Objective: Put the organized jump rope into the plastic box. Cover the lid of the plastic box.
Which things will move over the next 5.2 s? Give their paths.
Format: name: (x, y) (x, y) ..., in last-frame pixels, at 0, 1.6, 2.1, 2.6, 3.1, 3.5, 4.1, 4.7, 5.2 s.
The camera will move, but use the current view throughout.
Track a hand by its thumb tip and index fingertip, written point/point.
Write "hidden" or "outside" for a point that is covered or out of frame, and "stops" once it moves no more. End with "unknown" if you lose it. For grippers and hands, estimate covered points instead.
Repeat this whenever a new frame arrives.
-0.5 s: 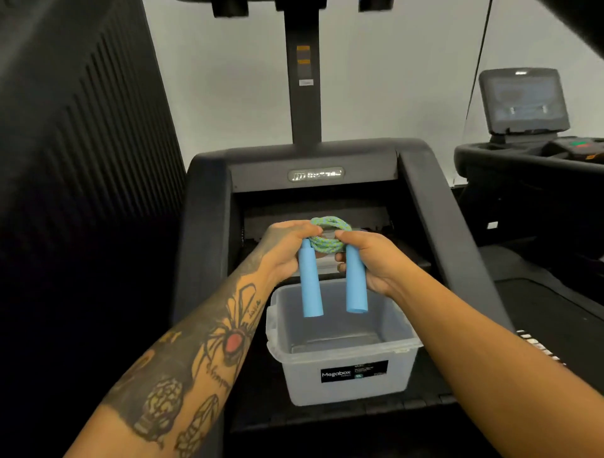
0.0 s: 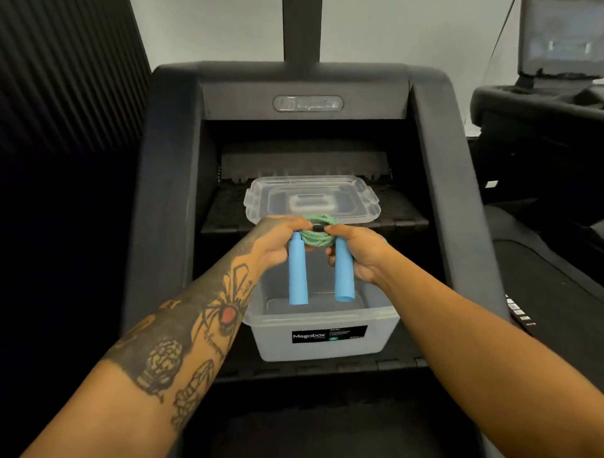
green jump rope with blue handles: (319, 242) (318, 313) (315, 313) (317, 307) (317, 307) (317, 307) (317, 307) (317, 307) hidden
clear plastic box lid: (311, 201) (311, 201) (311, 201) (311, 201) (310, 202) (311, 202) (311, 174) (328, 204) (325, 258)
right hand: (324, 232)/(324, 236) (323, 308)/(333, 319) (314, 305)/(337, 310) (324, 238)/(329, 244) (353, 194)/(367, 183) (357, 192)/(372, 190) (392, 160)/(384, 161) (408, 200)/(408, 194) (392, 240)/(391, 231)

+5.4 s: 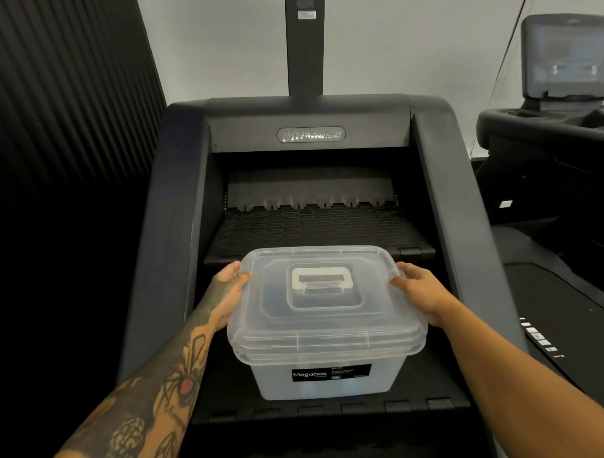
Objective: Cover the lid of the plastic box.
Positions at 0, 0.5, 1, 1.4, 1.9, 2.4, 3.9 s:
left hand: (252, 279)/(259, 270) (254, 289)/(259, 284) (257, 284)/(260, 298) (258, 285)/(256, 300) (256, 293)/(248, 297) (251, 290)/(248, 294) (297, 303)/(284, 275)
right hand: (390, 279)/(389, 265) (386, 284)/(383, 277) (387, 279)/(394, 276) (385, 280)/(395, 279) (386, 279)/(397, 280) (385, 281)/(395, 283) (385, 279)/(395, 272)

